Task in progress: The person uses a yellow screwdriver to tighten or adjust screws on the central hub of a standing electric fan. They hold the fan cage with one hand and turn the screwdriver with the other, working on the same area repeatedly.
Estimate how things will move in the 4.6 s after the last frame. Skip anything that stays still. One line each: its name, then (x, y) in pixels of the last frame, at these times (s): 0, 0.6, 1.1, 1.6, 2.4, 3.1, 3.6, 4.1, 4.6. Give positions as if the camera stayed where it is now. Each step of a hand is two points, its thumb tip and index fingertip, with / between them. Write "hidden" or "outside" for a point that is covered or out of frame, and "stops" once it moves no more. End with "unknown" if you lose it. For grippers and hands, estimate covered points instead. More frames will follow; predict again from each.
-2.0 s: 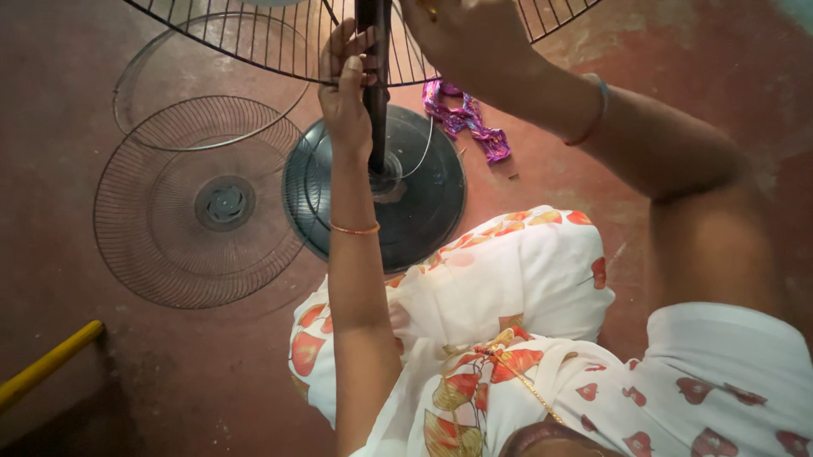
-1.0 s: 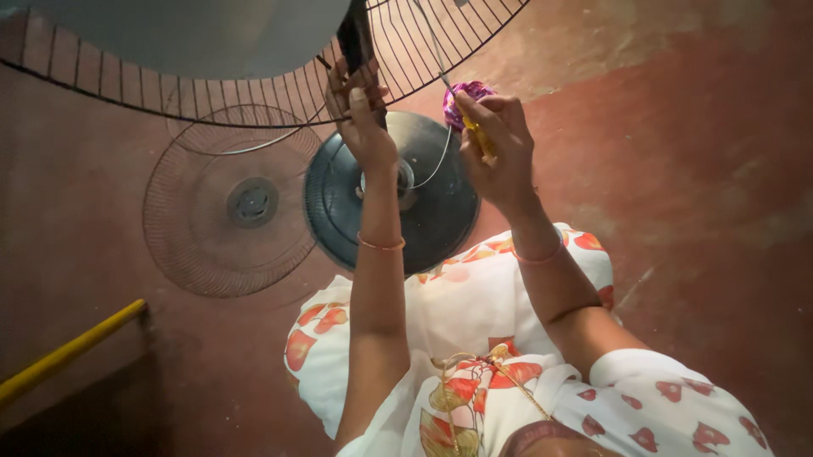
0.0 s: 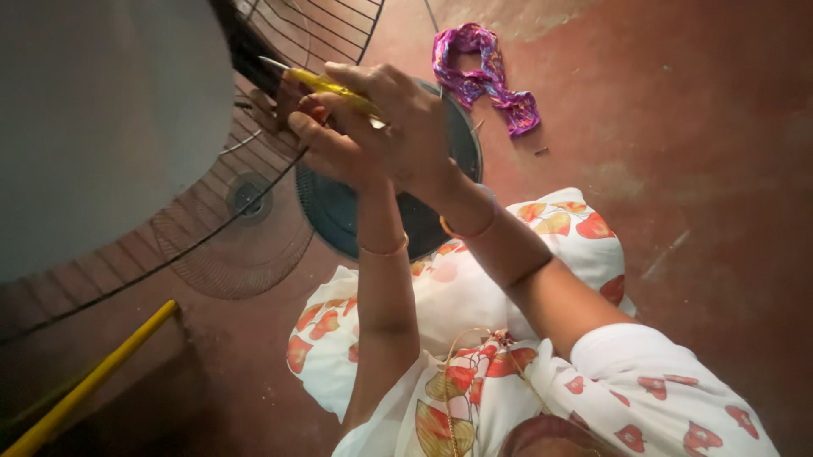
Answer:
yellow screwdriver: (320, 85) (285, 57) (271, 81) (272, 67) (275, 50) (281, 38) (290, 58) (297, 75) (304, 91)
standing fan with wire cage and grey blades: (152, 102) (158, 110) (163, 113) (162, 118) (164, 110) (180, 101) (184, 97) (194, 99) (162, 83)
left hand: (342, 93)/(300, 104) (351, 108)/(325, 103) (361, 116)/(337, 109) (358, 122)/(334, 114) (341, 111)/(316, 102) (364, 104)/(350, 98) (358, 129)/(339, 121) (357, 98)/(344, 91) (332, 101)/(320, 86)
right hand: (326, 109)/(331, 65) (290, 106)/(295, 37) (288, 106)/(291, 70) (281, 119)/(286, 79) (281, 77)/(283, 35) (301, 75)/(299, 33) (276, 114)/(263, 66) (308, 68)/(310, 30) (296, 103)/(299, 67)

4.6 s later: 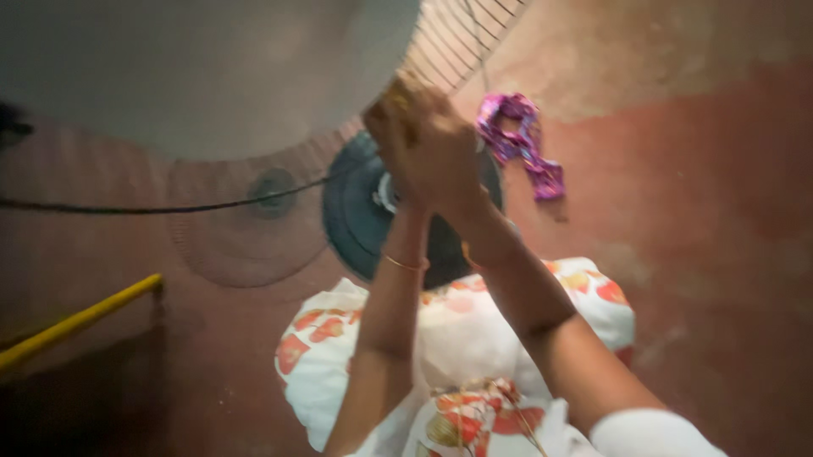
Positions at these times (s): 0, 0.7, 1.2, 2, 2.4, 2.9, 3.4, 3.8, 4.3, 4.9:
yellow screwdriver: (401, 99) (422, 86) (422, 87) (429, 87) (429, 81) (431, 74) (421, 67) (424, 71) (427, 68) (400, 94)
standing fan with wire cage and grey blades: (254, 57) (236, 10) outside (261, 18) outside outside outside outside outside outside
left hand: (405, 114)/(396, 98) (388, 107)/(383, 82) (387, 111)/(373, 86) (396, 105)/(380, 80) (400, 105)/(387, 82) (403, 104)/(376, 78) (403, 114)/(367, 85) (374, 120)/(348, 100) (362, 119)/(339, 91) (359, 121)/(333, 95)
right hand: (391, 108)/(404, 76) (421, 98)/(427, 70) (423, 104)/(429, 78) (424, 96)/(440, 85) (424, 92)/(442, 78) (426, 91)/(441, 66) (408, 70)/(417, 34) (412, 72)/(416, 49) (421, 73)/(424, 48) (388, 96)/(390, 68)

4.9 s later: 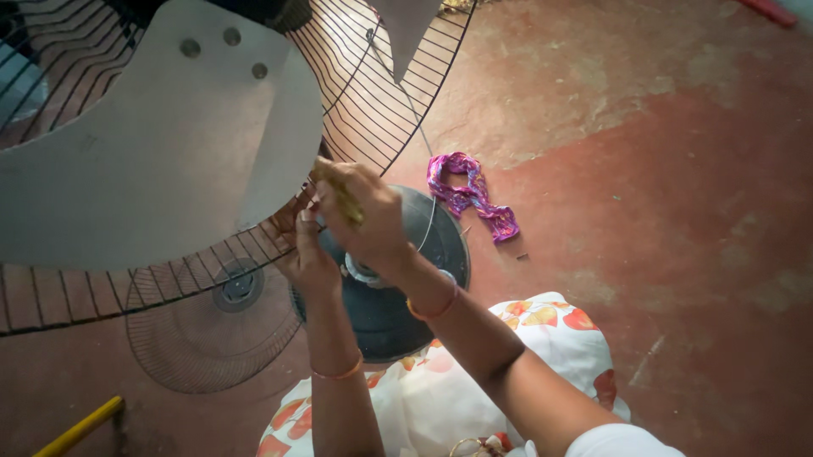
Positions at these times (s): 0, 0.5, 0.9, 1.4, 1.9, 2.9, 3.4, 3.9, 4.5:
yellow screwdriver: (334, 185) (341, 173) (353, 156) (328, 198) (350, 157) (326, 204) (361, 156) (343, 188) (343, 193)
standing fan with wire cage and grey blades: (222, 95) (227, 103) (226, 117) (224, 122) (224, 121) (223, 115) (224, 111) (225, 110) (227, 103)
right hand: (324, 189)/(322, 164) (334, 179)/(336, 152) (349, 161)/(350, 137) (324, 202)/(319, 174) (341, 159)/(342, 135) (310, 194)/(314, 166) (357, 155)/(356, 130) (334, 186)/(336, 159) (337, 195)/(337, 167)

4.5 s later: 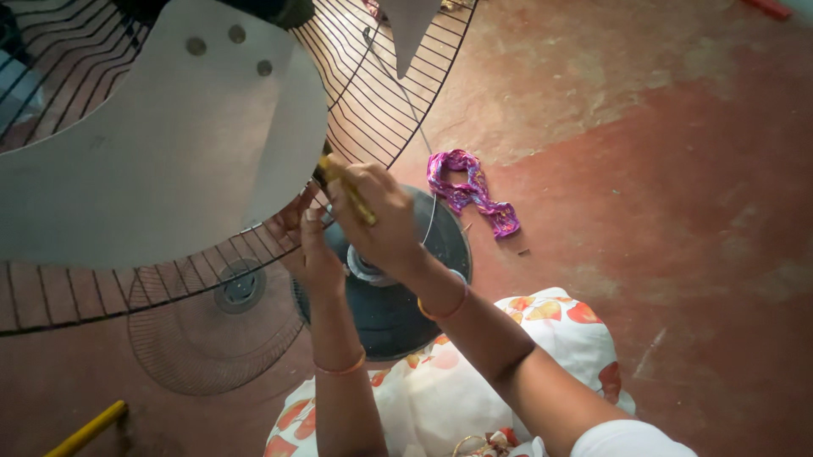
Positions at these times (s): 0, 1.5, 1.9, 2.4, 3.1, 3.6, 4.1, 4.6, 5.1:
yellow screwdriver: (343, 185) (348, 166) (359, 164) (344, 173) (350, 135) (336, 199) (332, 192) (364, 154) (330, 141)
standing fan with wire cage and grey blades: (222, 95) (219, 91) (221, 92) (216, 93) (235, 93) (272, 87) (262, 97) (211, 115) (217, 117)
left hand: (310, 208)/(275, 185) (308, 208)/(275, 187) (307, 209)/(268, 186) (305, 210)/(271, 187) (288, 211)/(260, 184) (226, 201)/(210, 156) (237, 209)/(220, 171) (286, 213)/(247, 191) (291, 213)/(258, 184)
right hand: (337, 188)/(337, 159) (346, 165)/(345, 138) (358, 168)/(357, 141) (345, 184)/(342, 153) (358, 146)/(323, 131) (363, 217)/(336, 199) (354, 207)/(336, 191) (356, 161)/(346, 133) (335, 154)/(325, 118)

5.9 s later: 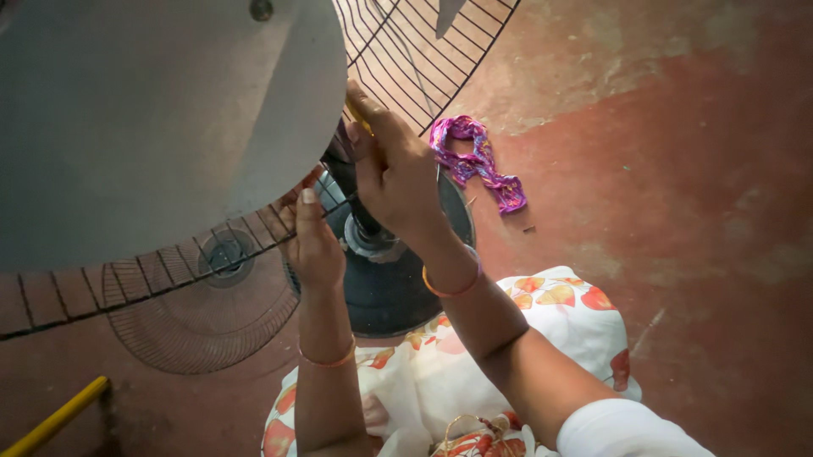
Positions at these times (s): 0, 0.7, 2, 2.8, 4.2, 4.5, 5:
yellow screwdriver: (360, 117) (372, 121) (366, 133) (365, 135) (357, 110) (388, 96) (395, 74)
standing fan with wire cage and grey blades: (235, 89) (241, 83) (232, 71) (240, 78) (237, 105) (232, 101) (229, 99)
left hand: (305, 193)/(281, 168) (309, 196)/(277, 168) (308, 185)/(287, 158) (321, 184)/(310, 161) (318, 192)/(289, 155) (310, 192)/(290, 161) (311, 194)/(293, 167)
right hand: (360, 132)/(355, 93) (364, 123)/(360, 76) (368, 143)/(362, 122) (352, 139)/(354, 121) (367, 125)/(369, 105) (398, 106)/(396, 86) (394, 84)/(403, 75)

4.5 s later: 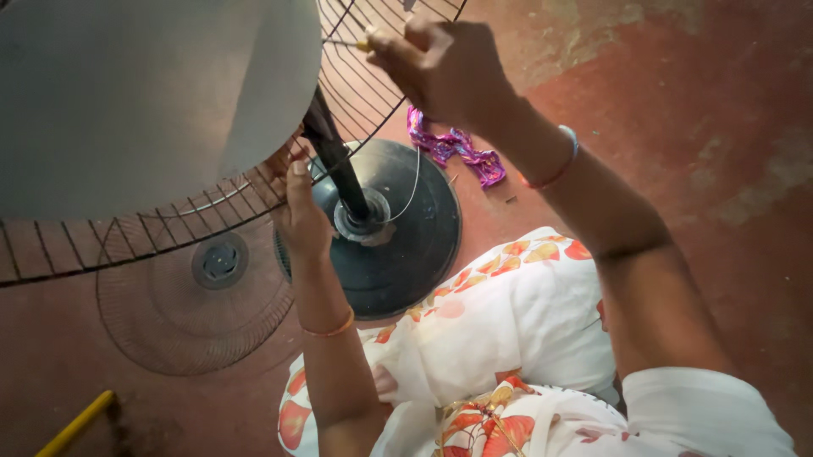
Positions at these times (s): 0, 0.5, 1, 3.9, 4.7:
yellow screwdriver: (363, 46) (368, 24) (352, 42) hidden (351, 89)
standing fan with wire cage and grey blades: (203, 70) (200, 69) (208, 77) (194, 80) (193, 37)
left hand: (295, 162)/(271, 131) (295, 165)/(274, 139) (299, 169)/(253, 132) (287, 155)/(270, 123) (291, 164)/(274, 136)
right hand: (374, 56)/(370, 34) (367, 36)/(376, 24) (365, 58)/(362, 37) (326, 66)/(322, 47) (324, 107)/(300, 87)

